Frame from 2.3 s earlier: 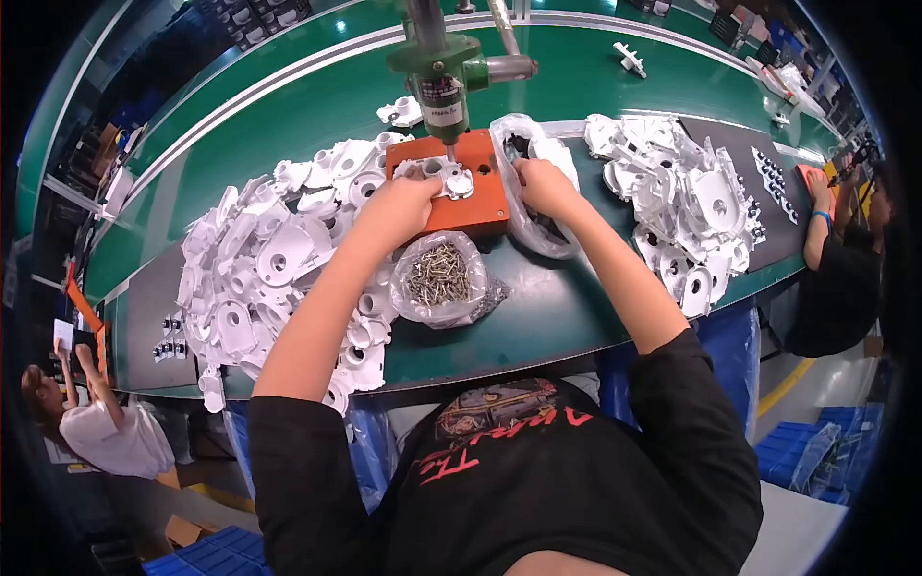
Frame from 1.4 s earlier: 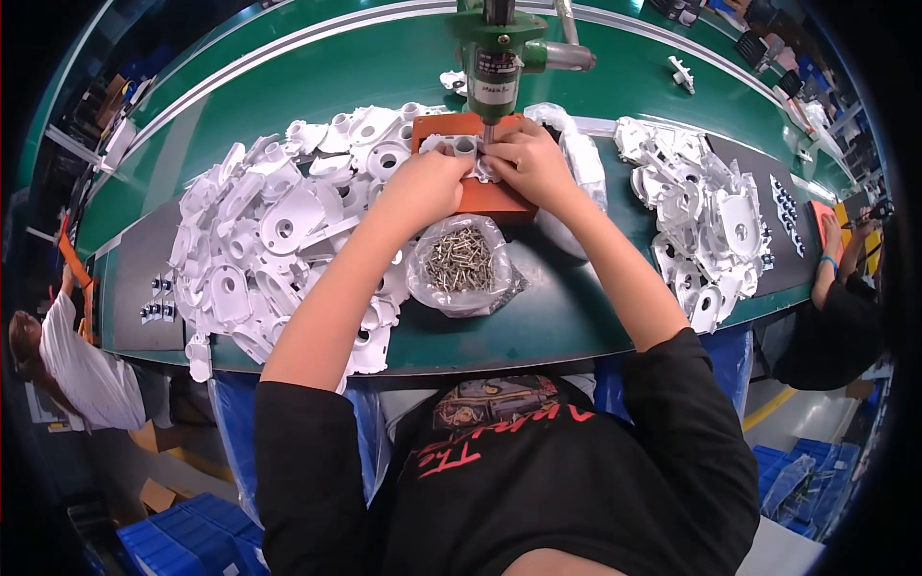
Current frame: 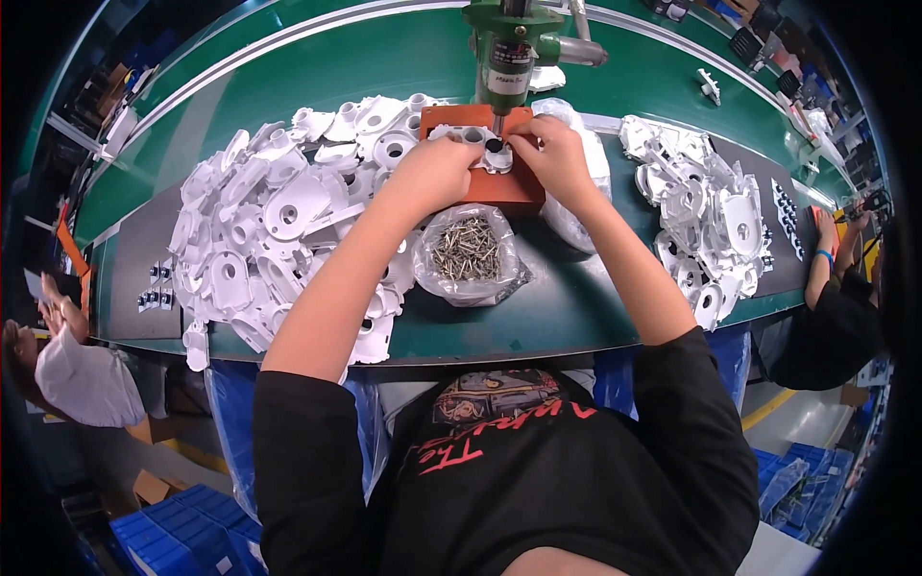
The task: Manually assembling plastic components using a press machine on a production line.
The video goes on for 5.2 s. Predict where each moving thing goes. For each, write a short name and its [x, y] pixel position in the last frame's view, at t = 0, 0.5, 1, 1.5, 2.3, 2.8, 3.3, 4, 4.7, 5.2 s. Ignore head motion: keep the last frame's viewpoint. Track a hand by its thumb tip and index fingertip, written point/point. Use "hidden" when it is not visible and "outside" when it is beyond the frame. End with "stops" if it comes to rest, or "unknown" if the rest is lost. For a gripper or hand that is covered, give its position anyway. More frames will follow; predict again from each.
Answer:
white plastic housing assembly: [473, 147] [473, 145] [469, 142] [463, 138] [473, 135] [442, 144] [500, 126] [447, 6] [609, 71] [609, 71]
metal press lever: [579, 17] [579, 17] [579, 17] [579, 17] [602, 16] [589, 88] [603, 3] [578, 6] stops
left hand: [458, 166]/[469, 162] [458, 168]/[470, 163] [458, 168]/[469, 164] [458, 170]/[471, 163] [465, 173]/[473, 170] [458, 173]/[468, 170] [461, 152]/[458, 126] [434, 66]/[421, 59] [310, 123]/[310, 120] [326, 74]/[323, 56]
right hand: [514, 138]/[515, 131] [507, 138]/[507, 130] [505, 137]/[507, 129] [507, 161]/[499, 141] outside [633, 183]/[662, 168] outside [652, 150]/[655, 136] [667, 135]/[661, 125] [647, 147]/[637, 128]

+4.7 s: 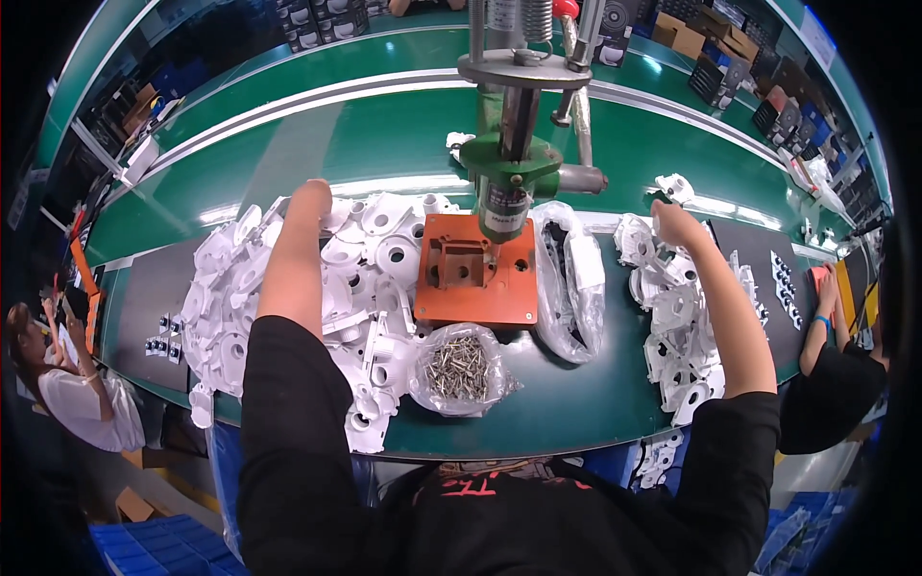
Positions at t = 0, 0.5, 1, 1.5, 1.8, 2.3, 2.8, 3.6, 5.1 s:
white plastic housing with sockets: hidden [335, 165] [401, 388] [400, 371] [446, 349] [464, 253] stops
white ribbed plastic cover: [638, 238] [611, 253] [450, 400] [448, 384] [460, 354] hidden hidden hidden hidden
small black cap: hidden hidden hidden hidden hidden hidden [518, 255] [487, 258] [498, 256]
left hand: [316, 208]/[316, 203] [327, 184]/[325, 162] [414, 423]/[389, 397] [391, 414]/[402, 387] [430, 375]/[421, 361] [467, 275]/[462, 269] [459, 281]/[463, 275] [456, 282]/[462, 277] [472, 283]/[475, 280]
right hand: [664, 223]/[658, 212] [637, 260]/[630, 238] [470, 405]/[436, 375] [457, 416]/[449, 394] [519, 339]/[515, 321] [551, 306]/[551, 297] [526, 254]/[528, 246] [493, 263]/[497, 257] [510, 241]/[509, 249]

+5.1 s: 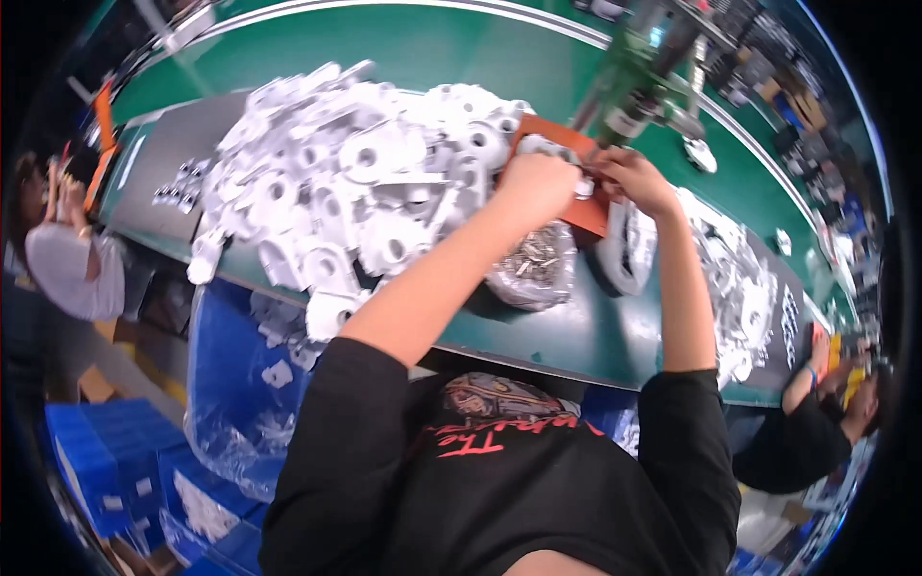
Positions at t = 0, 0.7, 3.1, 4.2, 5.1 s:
white plastic housing with sockets: [553, 158] [589, 163] [644, 166] [554, 73] [554, 73]
white ribbed plastic cover: hidden hidden [725, 214] [678, 210] [714, 202]
metal press lever: [697, 75] [697, 75] [770, 128] [713, 88] [713, 88]
left hand: [557, 187]/[557, 186] [542, 186]/[549, 186] [564, 161]/[570, 136] [471, 134]/[461, 114] [486, 74]/[474, 64]

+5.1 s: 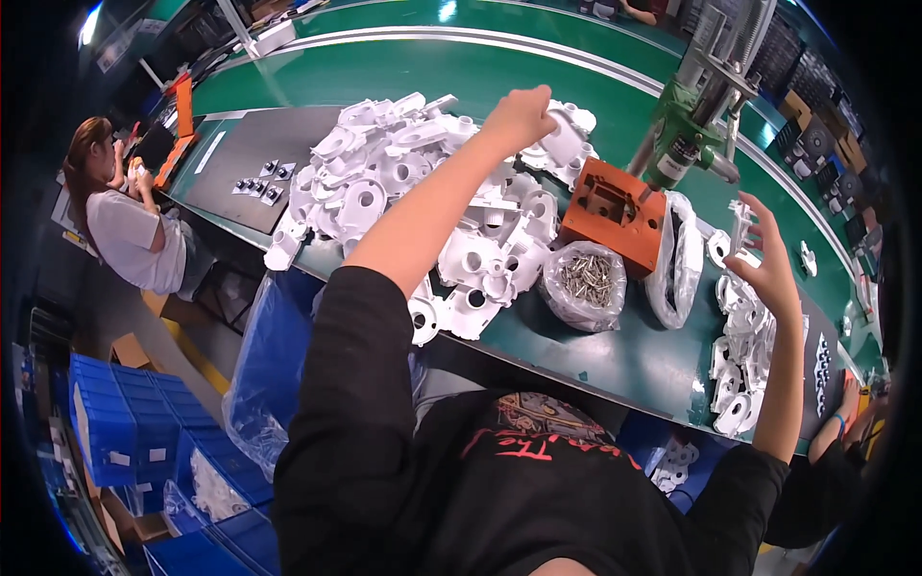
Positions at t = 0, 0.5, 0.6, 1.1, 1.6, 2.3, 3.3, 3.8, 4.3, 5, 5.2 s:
white plastic housing with sockets: [559, 141] [591, 244] [586, 247] [595, 255] [609, 258] [652, 206] [649, 227] [658, 226] [656, 223] [620, 203] [618, 201]
white ribbed plastic cover: [740, 233] [603, 290] [605, 292] [620, 316] [628, 293] [641, 220] [634, 237] [642, 236] [639, 233] hidden hidden
left hand: [550, 119]/[541, 109] [637, 200]/[633, 206] [632, 202]/[633, 213] [645, 216]/[643, 238] [620, 186]/[646, 218] [612, 186]/[646, 197] [614, 180]/[644, 193] [618, 185]/[654, 199] [623, 179]/[653, 201] [596, 213]/[597, 198] [596, 212]/[605, 201]
right hand: [730, 257]/[745, 194] [645, 332]/[622, 262] [645, 335]/[619, 265] [663, 361]/[640, 269] [661, 333]/[646, 238] [654, 255]/[686, 163] [654, 297]/[671, 195] [659, 284]/[689, 184] [645, 287]/[675, 194] [675, 273]/[677, 256] [662, 289]/[665, 273]

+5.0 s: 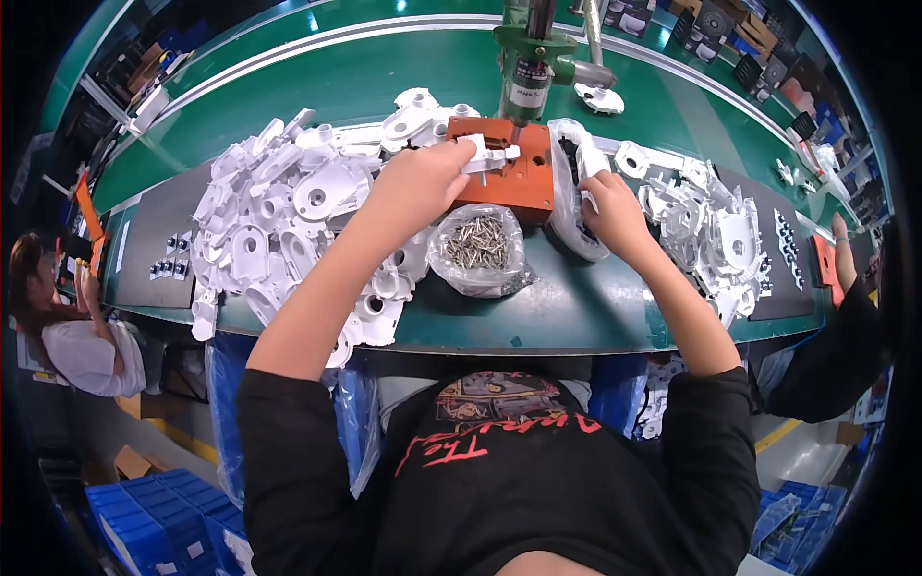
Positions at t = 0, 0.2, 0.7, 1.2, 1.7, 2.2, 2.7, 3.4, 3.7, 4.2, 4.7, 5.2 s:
white plastic plate with socket: [415, 101] [415, 101] [415, 101] [415, 101] [415, 101] [415, 101] [415, 101] [428, 76] [432, 69] [412, 124] stops
left hand: [461, 175]/[457, 158] [471, 171]/[476, 156] [476, 169]/[487, 153] [482, 168]/[483, 156] [484, 171]/[489, 162] [476, 172]/[485, 167] [477, 164]/[474, 160] [511, 78]/[519, 73] [438, 76]/[429, 66] [407, 150]/[394, 133] [468, 179]/[471, 162] [466, 178]/[472, 172]
right hand: [584, 202]/[581, 184] [579, 222]/[577, 204] [587, 231]/[586, 224] [588, 190]/[576, 186] [521, 146]/[521, 144] [513, 155]/[517, 150] [507, 165]/[508, 155] [509, 168]/[511, 161] [512, 164]/[512, 156] [515, 168]/[512, 152] [514, 168]/[508, 155] [507, 211]/[503, 200]

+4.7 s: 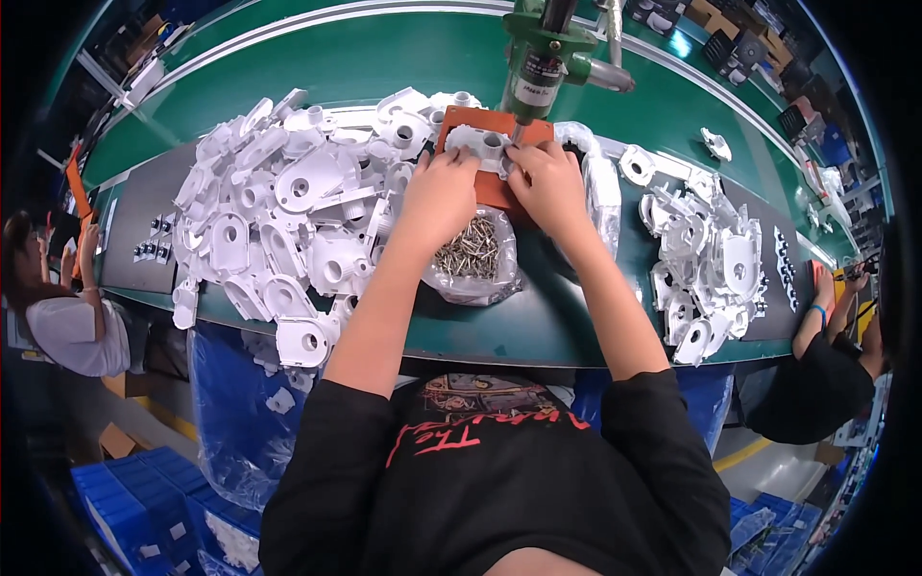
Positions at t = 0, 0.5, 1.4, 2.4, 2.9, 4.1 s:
right hand: [516, 167]/[511, 152] [505, 215]/[502, 202] [501, 239]/[503, 233] [525, 146]/[524, 146] [514, 146]/[519, 143] [518, 153]/[525, 145]

